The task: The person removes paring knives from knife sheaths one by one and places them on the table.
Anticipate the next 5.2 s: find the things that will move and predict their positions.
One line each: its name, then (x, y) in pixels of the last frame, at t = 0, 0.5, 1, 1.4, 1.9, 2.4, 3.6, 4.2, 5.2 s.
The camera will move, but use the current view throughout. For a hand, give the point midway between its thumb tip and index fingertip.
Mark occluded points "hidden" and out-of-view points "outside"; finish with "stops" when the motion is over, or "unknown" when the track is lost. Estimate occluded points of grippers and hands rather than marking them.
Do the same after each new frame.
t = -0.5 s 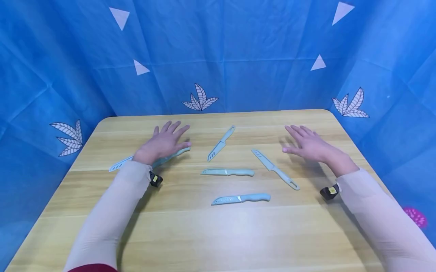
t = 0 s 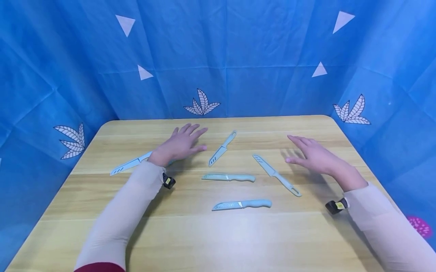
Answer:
paring knife with pale green slotted handle: (277, 175) (277, 175) (277, 175) (277, 175) (277, 175) (277, 176) (277, 176) (274, 170) (257, 162)
pale green knife sheath: (264, 165) (264, 165) (264, 165) (264, 165) (264, 165) (266, 167) (264, 171) (261, 167) (244, 163)
left hand: (204, 138) (224, 141) (238, 145) (249, 150) (258, 156) (264, 165) (261, 171) (257, 169) (240, 163)
right hand: (286, 148) (287, 158) (285, 169) (283, 179) (282, 184) (281, 186) (286, 182) (284, 173) (263, 164)

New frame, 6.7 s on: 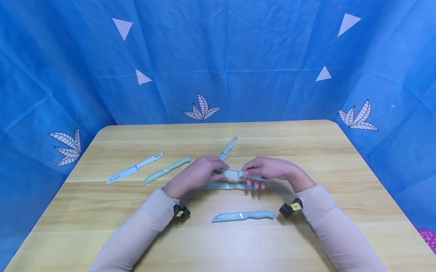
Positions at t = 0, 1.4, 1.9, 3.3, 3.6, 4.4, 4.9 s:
left hand: (225, 174) (222, 161) stops

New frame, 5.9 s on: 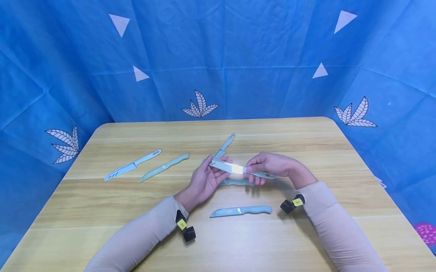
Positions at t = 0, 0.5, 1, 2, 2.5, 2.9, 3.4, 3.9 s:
paring knife with pale green slotted handle: (247, 171) (249, 170) (251, 169) (254, 169) (255, 169) (256, 168) (259, 168) (262, 170)
pale green knife sheath: (221, 165) (220, 164) (219, 163) (217, 162) (216, 161) stops
right hand: (244, 174) (246, 174) (248, 174) (251, 173) (253, 173) (254, 173) (256, 172) (261, 174)

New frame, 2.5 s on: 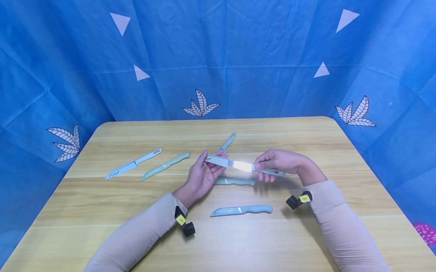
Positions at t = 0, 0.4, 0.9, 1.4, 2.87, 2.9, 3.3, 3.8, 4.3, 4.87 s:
paring knife with pale green slotted handle: (256, 168) (257, 167) (259, 168) (263, 169) (270, 160) (271, 160) (276, 155) (280, 154) (285, 152) (289, 150)
pale green knife sheath: (217, 160) (216, 160) (216, 159) (216, 158) (222, 155) (223, 155) (230, 155) (241, 156) (251, 154) (261, 153)
left hand: (210, 151) (210, 151) (210, 150) (210, 149) (217, 147) (218, 147) (227, 146) (239, 148) (251, 147) (261, 146)
right hand: (254, 172) (255, 172) (257, 171) (261, 173) (270, 164) (270, 164) (274, 159) (278, 157) (281, 155) (285, 152)

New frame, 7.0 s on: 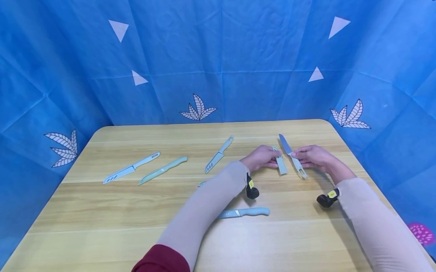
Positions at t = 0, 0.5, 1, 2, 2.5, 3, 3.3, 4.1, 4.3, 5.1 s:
left hand: (280, 156) (283, 157) (281, 158) (277, 163) (276, 159) (269, 156) (262, 154) (252, 164) (249, 168) (240, 193)
right hand: (290, 156) (290, 157) (288, 157) (289, 159) (290, 158) (291, 160) (290, 160) (288, 158) (285, 159) (273, 175)

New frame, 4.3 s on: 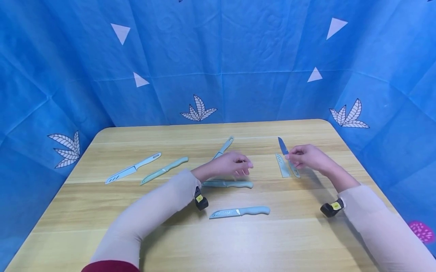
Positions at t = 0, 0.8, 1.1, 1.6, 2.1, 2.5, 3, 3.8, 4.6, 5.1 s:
light blue sheathed paring knife: (240, 212) (240, 212) (240, 212) (240, 212) (240, 212) (240, 212) (240, 213) (239, 208) (240, 201) (240, 200)
left hand: (250, 167) (240, 192) (238, 199) (234, 210) (232, 215) (230, 217) (229, 215) (228, 211) (228, 205) (229, 204)
right hand: (285, 158) (273, 174) (266, 183) (260, 195) (256, 206) (254, 212) (255, 215) (255, 211) (255, 203) (256, 200)

